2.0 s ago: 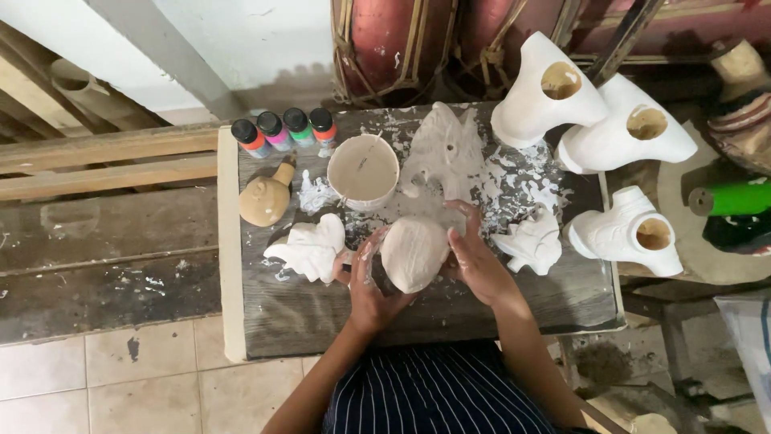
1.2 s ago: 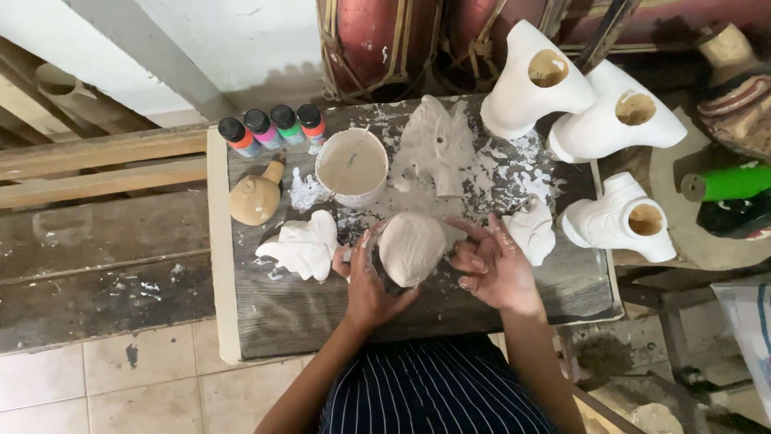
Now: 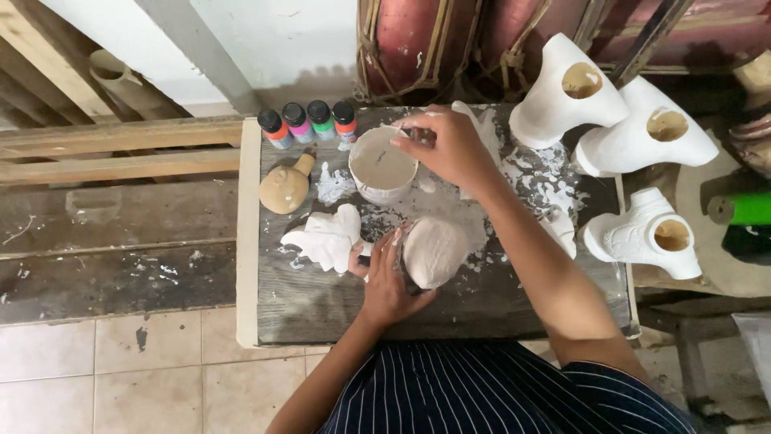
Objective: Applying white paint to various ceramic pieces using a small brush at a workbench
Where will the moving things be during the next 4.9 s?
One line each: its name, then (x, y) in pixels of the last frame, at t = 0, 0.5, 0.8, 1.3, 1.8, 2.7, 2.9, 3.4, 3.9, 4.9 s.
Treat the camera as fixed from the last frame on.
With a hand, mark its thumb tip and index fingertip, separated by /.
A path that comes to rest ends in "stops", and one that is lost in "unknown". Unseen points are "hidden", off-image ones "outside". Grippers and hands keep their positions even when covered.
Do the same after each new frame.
thin paintbrush: (392, 143) (429, 132) (499, 202) (496, 231) (499, 230) (505, 217) (502, 218) (491, 237) (501, 231) (507, 244)
right hand: (397, 146)/(397, 125) (453, 121)/(446, 117) (559, 179)/(549, 182) (545, 210)/(535, 214) (548, 213)/(536, 212) (560, 206)/(546, 208) (549, 204)/(536, 207) (537, 216)/(527, 220) (553, 214)/(541, 214) (553, 222)/(542, 227)

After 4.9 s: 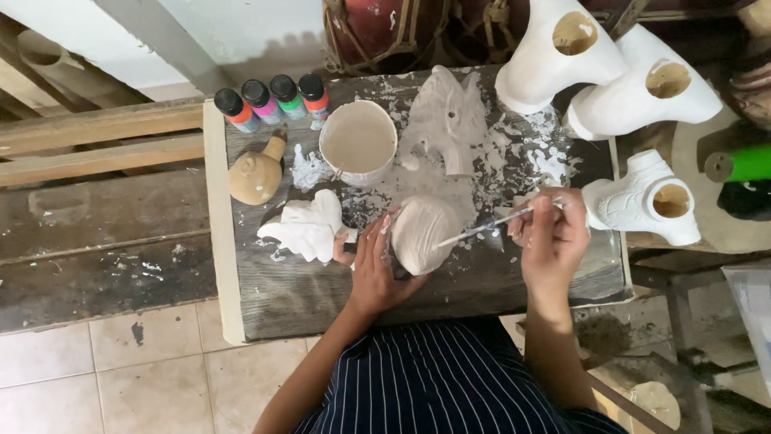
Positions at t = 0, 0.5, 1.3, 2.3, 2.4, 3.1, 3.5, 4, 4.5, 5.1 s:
thin paintbrush: (498, 223) (517, 208) (504, 214) (502, 200) (488, 216) (481, 214) (470, 220) (475, 192) (451, 210) (449, 198)
right hand: (546, 198)/(534, 204) (581, 198)/(565, 202) (568, 197)/(552, 204) (561, 188)/(547, 190) (543, 193)/(532, 194) (535, 190)/(524, 196) (506, 195)/(497, 203) (519, 177)/(505, 184) (485, 184)/(476, 195) (484, 170)/(474, 181)

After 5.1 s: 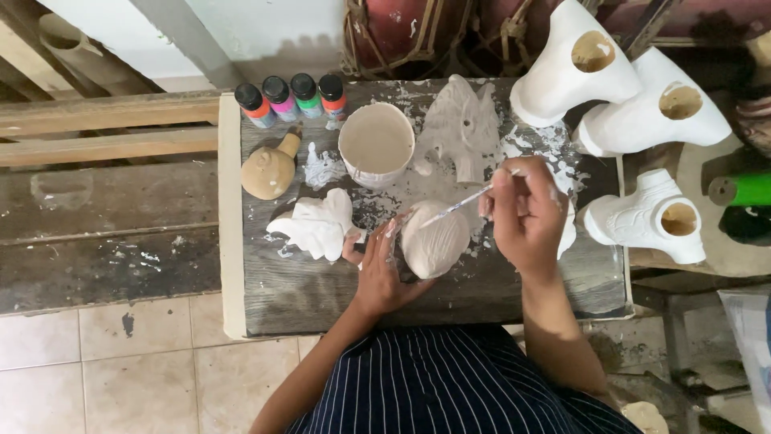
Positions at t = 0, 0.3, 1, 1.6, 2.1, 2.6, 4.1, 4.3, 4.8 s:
thin paintbrush: (466, 201) (474, 217) (489, 213) (496, 211) (519, 221) (500, 247) (511, 248) (543, 225) (515, 243)
right hand: (503, 175)/(492, 186) (505, 190)/(496, 197) (536, 189)/(523, 197) (548, 193)/(536, 195) (582, 216)/(569, 222) (554, 228)/(542, 239) (566, 231)/(551, 241) (607, 224)/(589, 226) (578, 224)/(563, 229)

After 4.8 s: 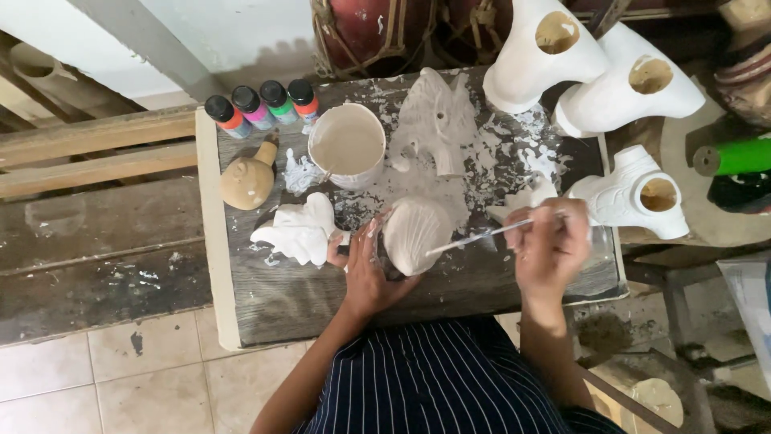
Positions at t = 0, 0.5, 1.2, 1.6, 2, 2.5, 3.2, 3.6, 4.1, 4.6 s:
thin paintbrush: (492, 234) (473, 231) (470, 226) (472, 218) (472, 201) (476, 180) (447, 189) (429, 202) (427, 197) (472, 185)
right hand: (552, 210)/(538, 216) (521, 207)/(508, 216) (514, 197)/(503, 206) (526, 191)/(516, 197) (517, 177)/(503, 186) (525, 162)/(513, 168) (481, 166)/(471, 176) (456, 174)/(449, 187) (451, 168)/(443, 179) (522, 167)/(507, 172)

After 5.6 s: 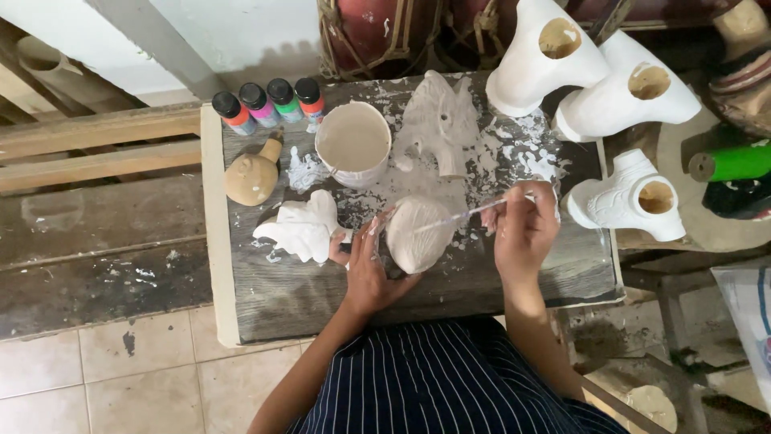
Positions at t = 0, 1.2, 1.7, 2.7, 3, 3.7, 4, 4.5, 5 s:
rounded white ridged ceramic piece: (419, 234) (421, 233) (423, 233) (405, 236) stops
thin paintbrush: (471, 212) (487, 221) (487, 219) (496, 228) (482, 237) (472, 238) (469, 249) (496, 219) (480, 228)
left hand: (422, 265)/(372, 225) (426, 264)/(374, 218) (426, 266)/(374, 218) (418, 264)/(359, 221) (414, 271)/(354, 225) stops
right hand: (519, 190)/(510, 198) (539, 222)/(529, 223) (538, 226)/(531, 229) (547, 226)/(537, 229) (538, 226)/(527, 232) (520, 231)/(510, 235) (522, 244)/(511, 245) (554, 225)/(544, 228) (536, 211)/(525, 216)

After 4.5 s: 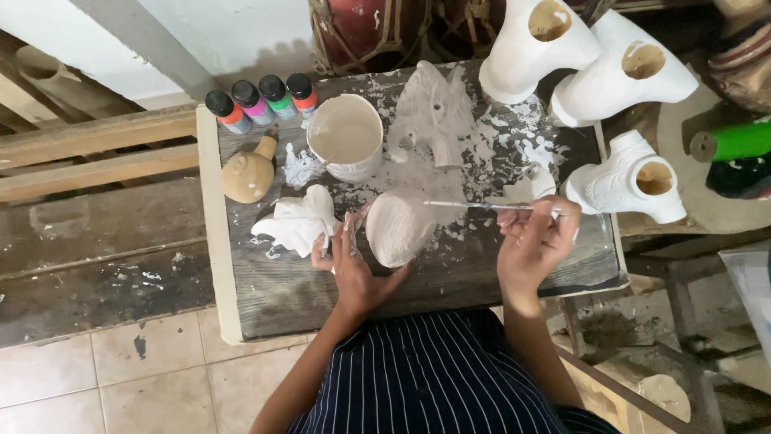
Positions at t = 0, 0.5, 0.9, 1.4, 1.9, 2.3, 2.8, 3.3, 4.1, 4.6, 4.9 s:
rounded white ridged ceramic piece: (400, 227) (400, 227) (399, 230) (392, 238) (388, 254) (398, 243) (404, 231) stops
thin paintbrush: (492, 206) (475, 216) (481, 197) (467, 201) (452, 218) (456, 208) (455, 132) (346, 137) (459, 227) (457, 229) (468, 223)
left hand: (412, 260)/(349, 217) (414, 266)/(349, 216) (411, 266)/(345, 218) (405, 275)/(343, 229) (397, 290)/(344, 242) (414, 279)/(358, 226) (412, 261)/(356, 222) (414, 268)/(353, 221) (420, 263)/(360, 217) stops
right hand: (550, 209)/(541, 213) (531, 196)/(520, 201) (538, 183)/(528, 187) (524, 186)/(513, 187) (483, 203)/(473, 209) (500, 188)/(490, 195) (529, 109)/(517, 113) (339, 135)/(336, 131) (511, 210)/(495, 221) (505, 210)/(492, 218) (525, 207)/(511, 214)

